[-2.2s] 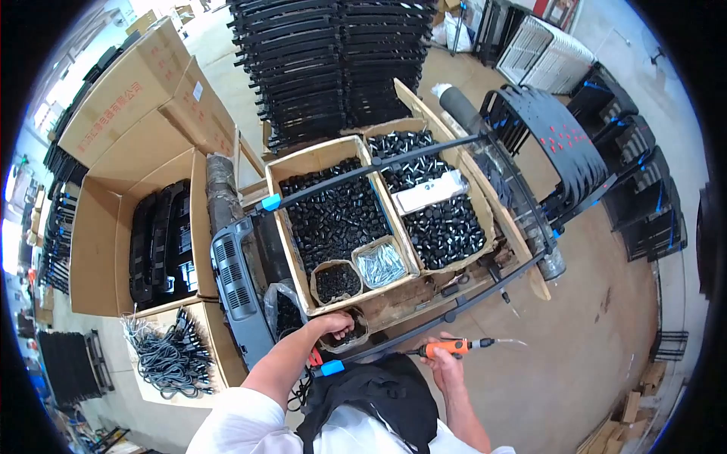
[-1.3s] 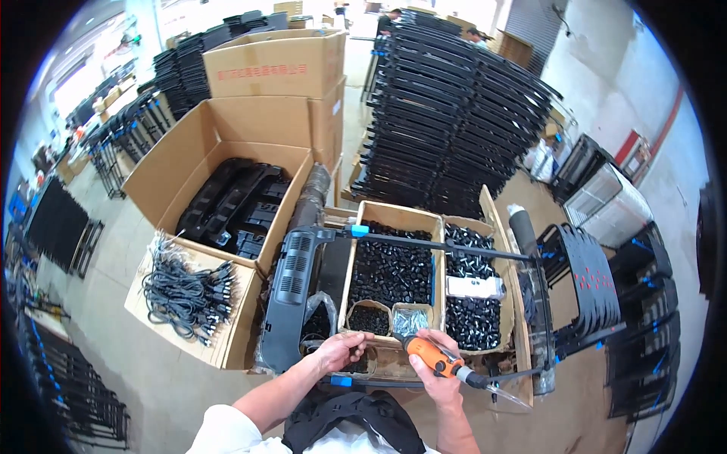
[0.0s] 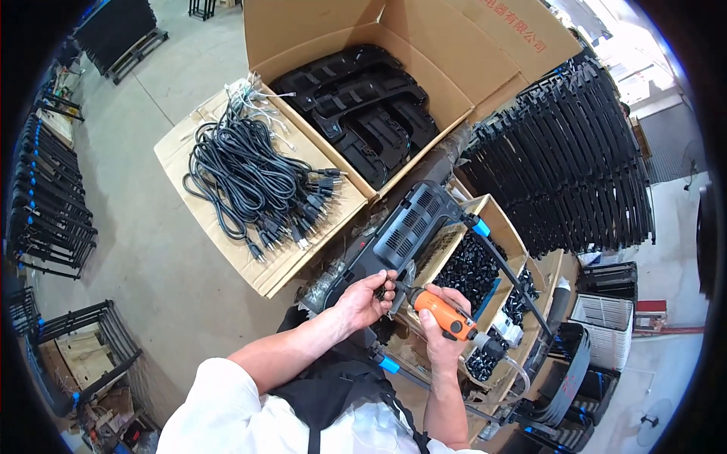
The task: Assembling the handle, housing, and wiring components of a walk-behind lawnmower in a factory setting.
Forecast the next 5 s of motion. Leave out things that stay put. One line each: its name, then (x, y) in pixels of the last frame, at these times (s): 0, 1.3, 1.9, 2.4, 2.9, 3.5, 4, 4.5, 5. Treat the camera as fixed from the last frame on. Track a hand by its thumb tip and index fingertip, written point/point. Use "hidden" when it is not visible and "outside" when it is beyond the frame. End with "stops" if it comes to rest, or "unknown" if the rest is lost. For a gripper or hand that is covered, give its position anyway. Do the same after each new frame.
orange pneumatic screwdriver: (445, 316) (433, 254) (418, 243) (414, 243) (453, 286) (460, 340) (441, 346) (452, 372) (428, 374)
handful of small black screws: (382, 292) hidden hidden hidden (365, 286) (377, 335) (379, 339) (382, 344) (361, 341)
left hand: (383, 271)/(394, 275) (370, 260)/(368, 244) (372, 261)/(369, 245) (372, 260)/(370, 245) (367, 269)/(377, 272) (387, 323)/(389, 324) (373, 342)/(375, 340) (384, 327)/(384, 339) (365, 322)/(371, 332)
right hand: (423, 314)/(445, 290) (409, 252)/(429, 231) (396, 245)/(412, 224) (392, 246)/(402, 226) (436, 286)/(454, 261) (448, 340)/(461, 320) (434, 341)/(434, 342) (440, 371)/(441, 365) (412, 376)/(424, 360)

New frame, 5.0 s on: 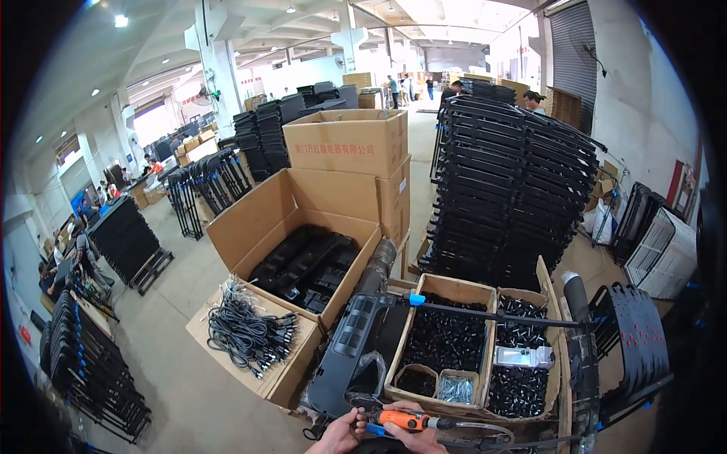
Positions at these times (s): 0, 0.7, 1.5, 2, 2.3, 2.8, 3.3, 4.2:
orange pneumatic screwdriver: (404, 421) (407, 409) (386, 418) (363, 424) (362, 421) (362, 418) (361, 424) (342, 407)
handful of small black screws: (356, 423) (337, 431) hidden hidden (325, 424) (347, 440) (346, 432) (354, 435)
left hand: (353, 408)/(360, 414) (330, 420)/(340, 419) (351, 410)/(355, 405) (342, 400)/(347, 396) (317, 410)/(326, 406) (342, 423)/(350, 428) (337, 418)/(346, 421) (349, 423)/(357, 424)
right hand: (387, 426)/(392, 410) (390, 417)/(397, 393) (371, 426)/(373, 404) (352, 431)/(348, 412) (351, 429)/(347, 414) (353, 428)/(349, 411) (350, 433)/(345, 410) (331, 417)/(326, 397)

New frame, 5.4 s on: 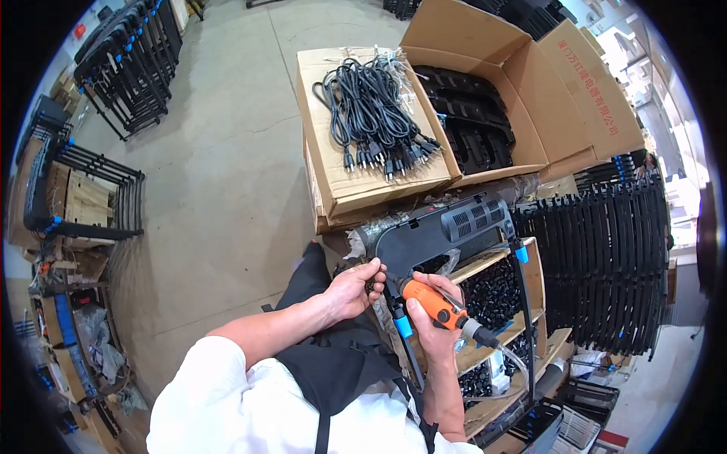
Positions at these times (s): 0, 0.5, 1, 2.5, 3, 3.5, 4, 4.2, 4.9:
orange pneumatic screwdriver: (435, 305) (448, 273) (430, 247) (454, 238) (497, 299) (510, 319) (552, 257) (546, 246) (541, 234)
handful of small black screws: (370, 285) (396, 273) (392, 272) (398, 269) (433, 273) (453, 290) (464, 293) (457, 289) (471, 271)
left hand: (375, 259)/(383, 269) (401, 250)/(409, 265) (401, 256)/(403, 274) (408, 251)/(410, 264) (442, 256)/(448, 266) (464, 276)/(469, 284) (474, 284)/(476, 292) (466, 278)/(469, 285) (478, 258)/(481, 266)
right hand: (411, 303)/(432, 277) (425, 267)/(449, 247) (410, 243)/(427, 224) (432, 235)/(448, 215) (481, 292)/(504, 280) (497, 309)/(517, 302) (543, 248)/(553, 244) (537, 239)/(546, 235) (530, 231)/(536, 228)

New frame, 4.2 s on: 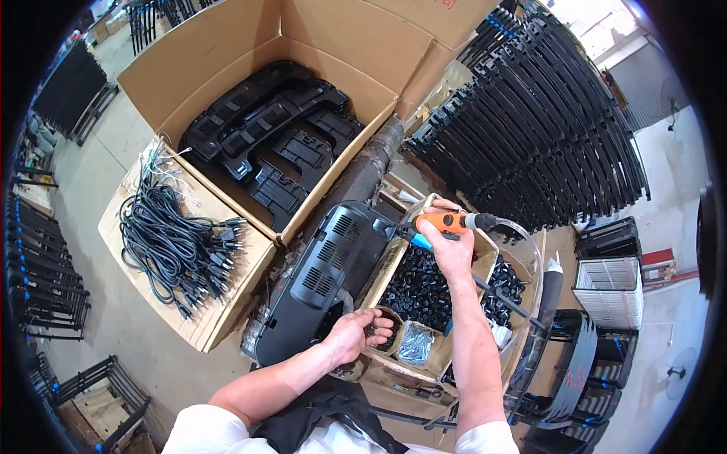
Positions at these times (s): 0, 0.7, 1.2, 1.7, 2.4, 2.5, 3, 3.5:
orange pneumatic screwdriver: (442, 222) (429, 209) (441, 219) (434, 226) (413, 193) (410, 191) (404, 190) (408, 210)
handful of small black screws: (370, 329) (376, 297) (384, 250) (387, 242) (381, 278) (378, 280) (372, 284) (358, 263)
left hand: (372, 312)/(382, 314) (376, 278)/(385, 282) (379, 229)/(389, 234) (377, 222)/(387, 224) (376, 261)/(386, 265) (378, 264)/(388, 268) (379, 268)/(380, 271) (354, 240)/(364, 246)
right hand: (424, 224)/(435, 206) (410, 218)/(418, 206) (420, 220)/(433, 198) (414, 229)/(428, 203) (392, 198)/(405, 177) (390, 198)/(400, 179) (386, 197)/(393, 182) (386, 216)/(398, 187)

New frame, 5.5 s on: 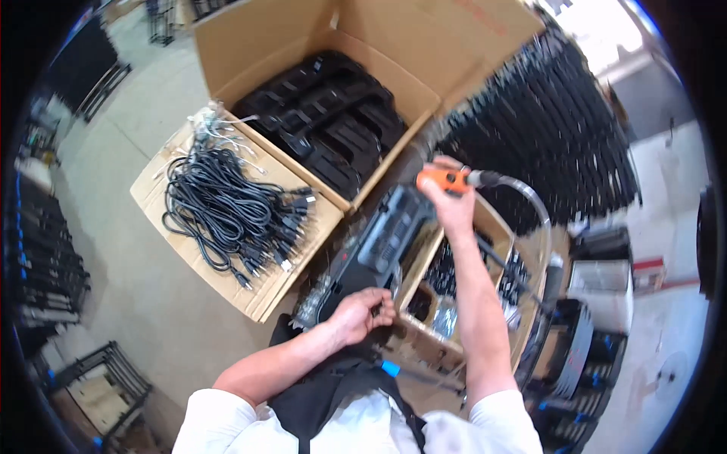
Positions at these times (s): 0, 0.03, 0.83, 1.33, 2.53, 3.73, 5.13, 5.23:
orange pneumatic screwdriver: (445, 179) (453, 184) (492, 397) (493, 368) (483, 363) (473, 303) stops
handful of small black screws: (376, 309) (373, 310) (395, 335) hidden hidden hidden hidden hidden
left hand: (382, 291)/(391, 292) (377, 292)/(385, 293) (403, 323)/(408, 332) (408, 318)/(404, 315) (437, 250)/(433, 243) (426, 326)/(423, 322) (418, 316)/(414, 315) (418, 317)/(415, 315)
right hand: (425, 182)/(435, 164) (432, 186)/(443, 167) (489, 391)/(500, 385) (489, 365)/(498, 356) (476, 355)/(483, 347) (424, 321)/(424, 314) (421, 312)/(417, 311) (422, 312)/(419, 310)

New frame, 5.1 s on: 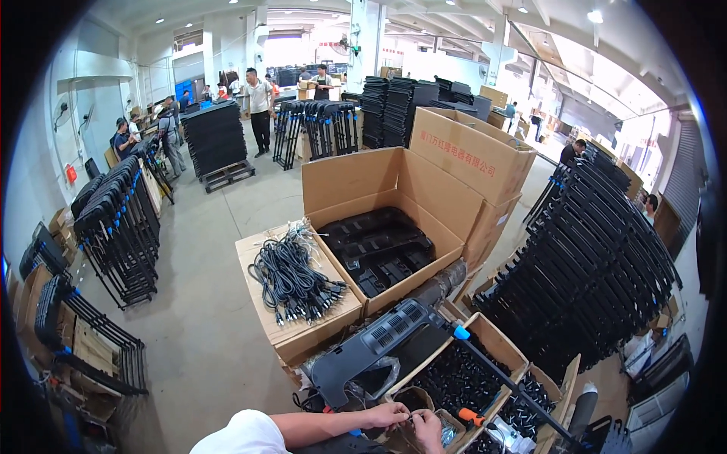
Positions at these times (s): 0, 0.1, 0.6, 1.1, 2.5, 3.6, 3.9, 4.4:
small black plastic fittings: (406, 418) (407, 418) (410, 420) (406, 419) (344, 400) (364, 366) (369, 368) (371, 370)
left hand: (409, 416)/(408, 418) (409, 416)/(408, 418) (411, 419)/(410, 422) (409, 415)/(407, 421) (342, 400)/(353, 401) (357, 364)/(366, 370) (364, 364)/(371, 374) (367, 357)/(378, 371)
right hand: (415, 416)/(412, 416) (416, 416)/(414, 415) (416, 416)/(416, 414) (413, 415)/(414, 414) (351, 361)/(356, 351) (371, 357)/(374, 354) (373, 362)/(375, 359) (390, 331)/(395, 323)

